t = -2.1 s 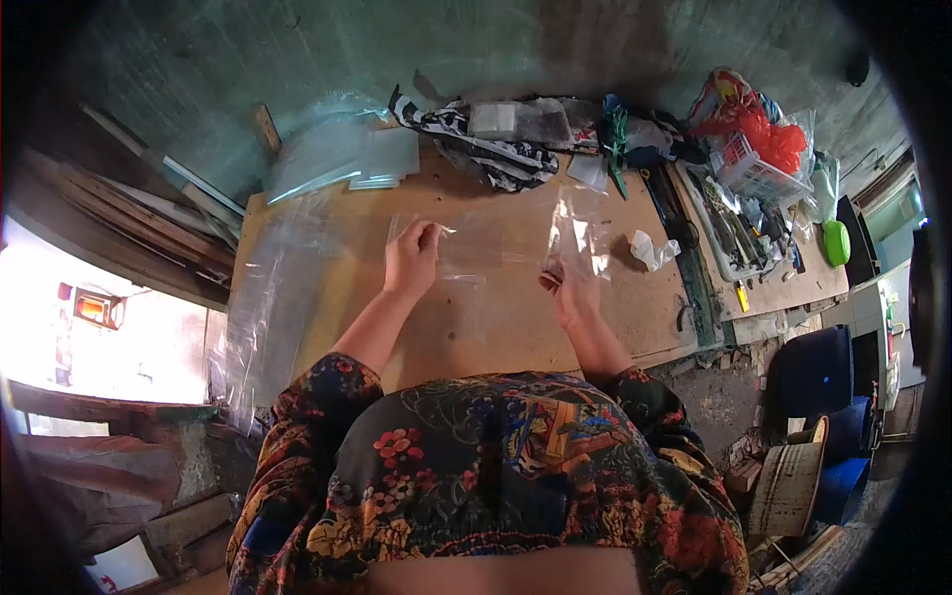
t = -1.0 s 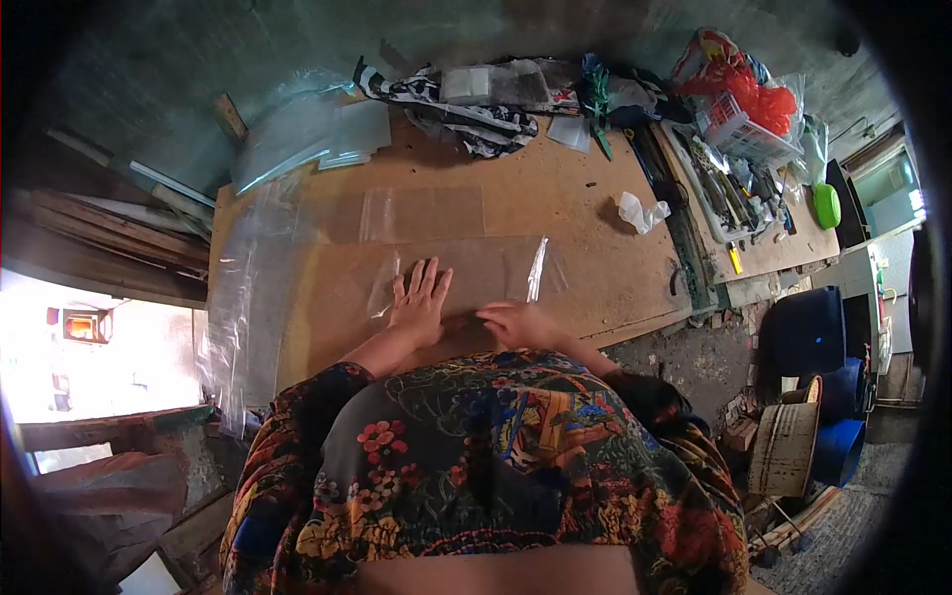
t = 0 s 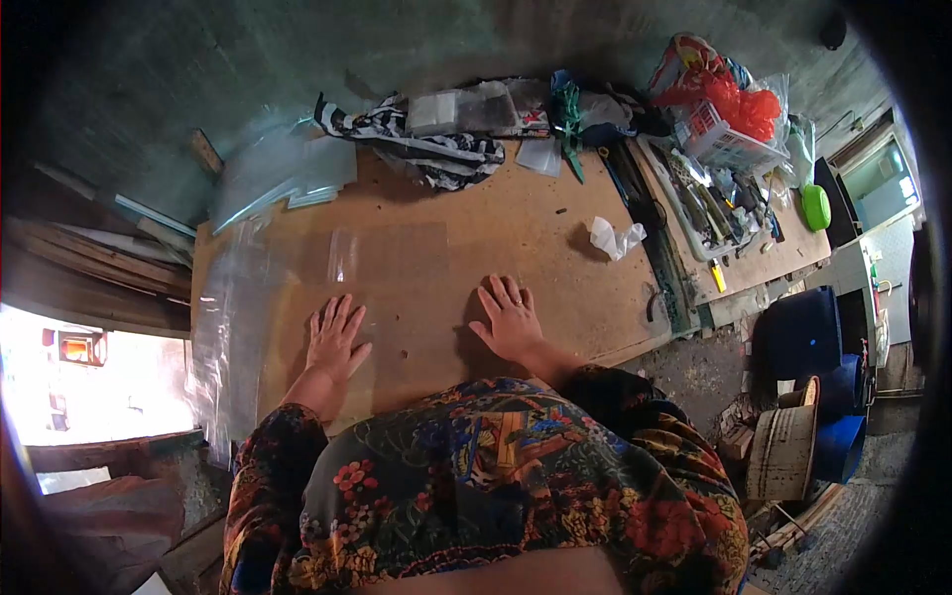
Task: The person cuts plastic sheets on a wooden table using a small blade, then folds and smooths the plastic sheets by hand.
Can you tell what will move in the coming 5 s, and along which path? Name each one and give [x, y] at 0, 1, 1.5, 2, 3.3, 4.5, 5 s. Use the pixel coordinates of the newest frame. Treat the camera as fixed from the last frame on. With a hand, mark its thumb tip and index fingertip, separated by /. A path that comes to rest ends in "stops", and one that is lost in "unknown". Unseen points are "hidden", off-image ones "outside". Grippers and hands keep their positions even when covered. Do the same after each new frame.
stack of small plastic pieces: [538, 156] [533, 148] [514, 230] [539, 253] [553, 218] stops
left hand: [367, 347]/[360, 308] [424, 355]/[410, 316] [468, 281]/[453, 260] [500, 274]/[494, 281] [502, 291]/[503, 279] [505, 307]/[503, 281] [506, 308]/[503, 280]
right hand: [477, 318]/[485, 284] [541, 141]/[543, 144] [534, 215]/[531, 209] [557, 243]/[559, 243] [545, 318]/[538, 303] unknown

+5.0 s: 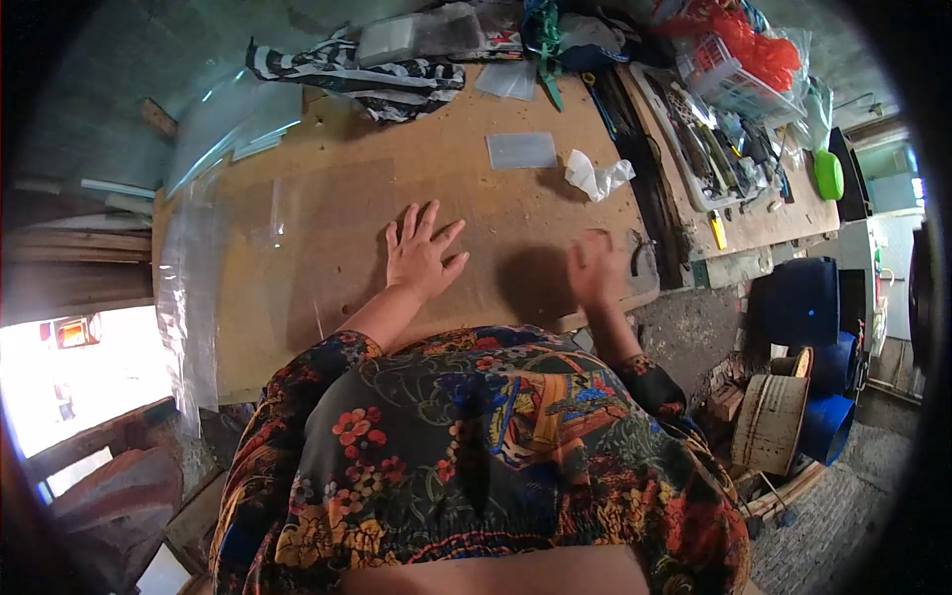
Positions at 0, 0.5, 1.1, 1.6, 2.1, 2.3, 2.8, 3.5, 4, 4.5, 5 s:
thin curved black cutting tool: [635, 257] [648, 246] [490, 241] [487, 243] [663, 251] [655, 246] stops
right hand: [570, 247]/[583, 236] [643, 249]/[650, 254] [503, 251]/[508, 246] [503, 250]/[507, 247] [657, 252]/[664, 245] [648, 253]/[653, 245] stops

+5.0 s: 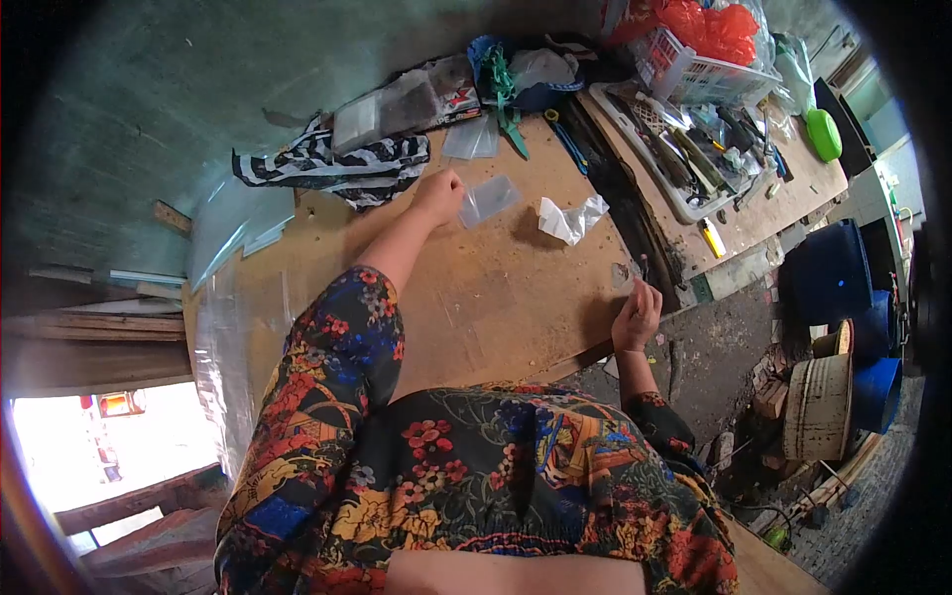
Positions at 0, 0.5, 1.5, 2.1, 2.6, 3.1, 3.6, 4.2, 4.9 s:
thin curved black cutting tool: [644, 272] [497, 170] [462, 145] [461, 163] [445, 154] [347, 301] [330, 374] [331, 376] [253, 391]
small clear plastic piece: hidden hidden [371, 288] [290, 381] [270, 380] [275, 375] [281, 369] stops
left hand: [460, 190]/[456, 189] [472, 224]/[474, 226] [345, 276]/[338, 268] [291, 387]/[278, 370] [284, 393]/[274, 372] [293, 387]/[279, 365] [289, 380]/[283, 357] stops
right hand: [634, 288]/[636, 279] [493, 221]/[502, 181] [476, 177]/[478, 148] [479, 187]/[476, 156] [479, 163]/[473, 143] [407, 305]/[398, 286] [381, 380]/[373, 365] [381, 377]/[373, 366] [303, 373]/[299, 367]

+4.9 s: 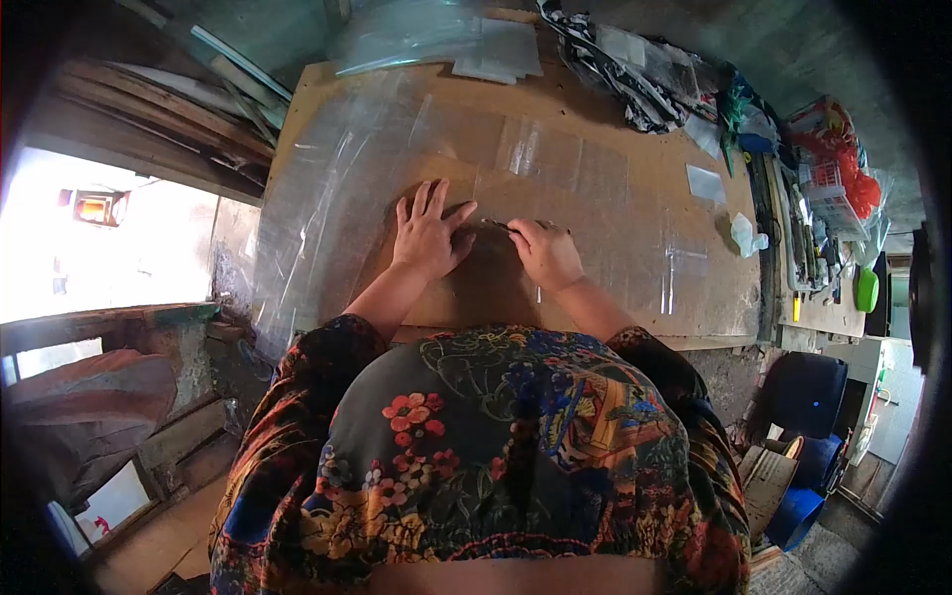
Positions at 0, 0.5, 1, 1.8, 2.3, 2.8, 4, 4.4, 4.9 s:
large clear plastic sheet: [547, 256] [547, 256] [547, 256] [566, 257] [578, 253] [390, 192] [367, 183] [356, 183] [356, 183]
large clear plastic sheet: [565, 159] [565, 159] [565, 159] [565, 159] [565, 159] [565, 159] [567, 144] [571, 160] [666, 230]
thin curved black cutting tool: [498, 225] [495, 220] [711, 251] [759, 305] [768, 311] stops
right hand: [515, 235]/[515, 226] [512, 228]/[511, 220] [700, 266]/[705, 260] [751, 309]/[752, 306] [668, 279]/[688, 240] [496, 132]/[497, 136] [539, 129]/[537, 127] [576, 175]/[583, 178] [687, 216]/[686, 193]

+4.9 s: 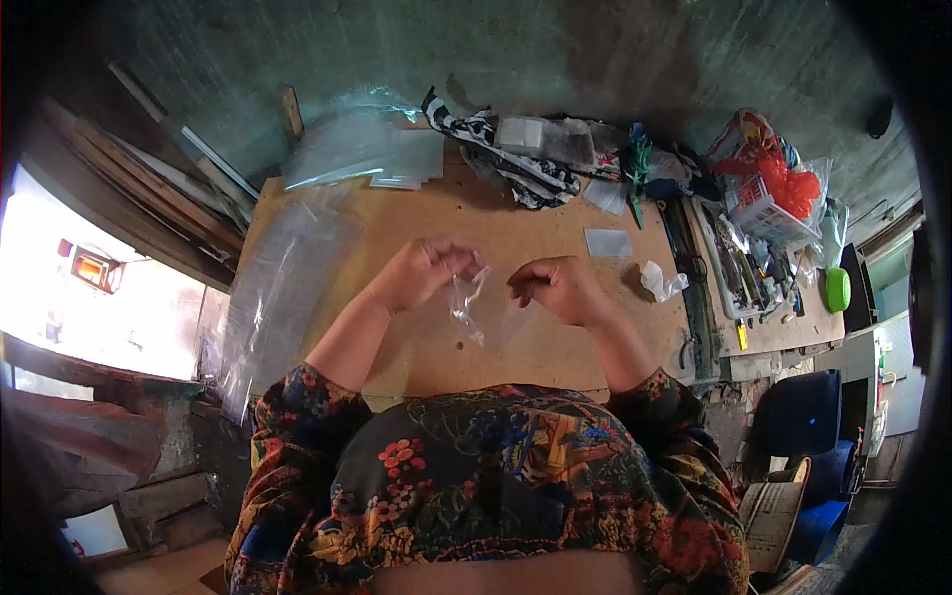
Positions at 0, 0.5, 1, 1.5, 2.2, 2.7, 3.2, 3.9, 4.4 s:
large clear plastic sheet: [485, 302] [536, 236] [500, 276] [500, 281] [514, 342] [489, 322] [469, 314] [495, 306] [495, 306]
left hand: [462, 256]/[474, 254] [509, 274]/[503, 268] [447, 239]/[443, 242] [440, 263]/[430, 267] [464, 370]/[455, 319] [423, 347]/[445, 297] [412, 334]/[427, 300] [498, 323]/[498, 289] [498, 323]/[498, 289]
right hand: [518, 284]/[517, 263] [531, 245]/[521, 258] [581, 223]/[572, 251] [595, 267]/[584, 281] [582, 334]/[597, 332] [566, 297]/[566, 307] [512, 338]/[521, 303] [571, 285]/[581, 261] [598, 267]/[599, 262]

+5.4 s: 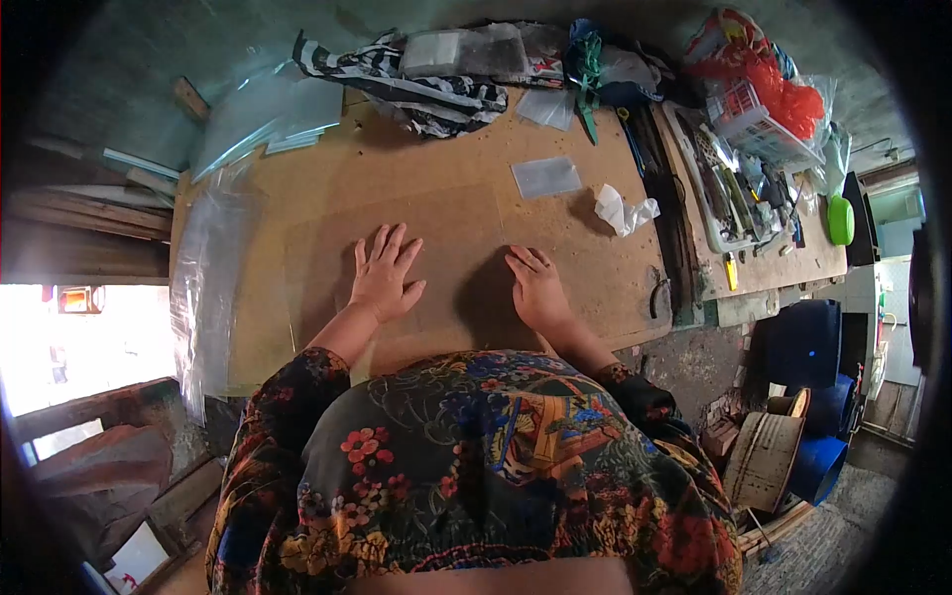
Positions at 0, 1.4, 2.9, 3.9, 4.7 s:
thin curved black cutting tool: [654, 297] [654, 297] [660, 290] [509, 250] [661, 280]
right hand: [515, 279]/[509, 261] [520, 281]/[523, 249] [651, 292]/[664, 296] [522, 257]/[527, 255] [657, 279]/[657, 276]

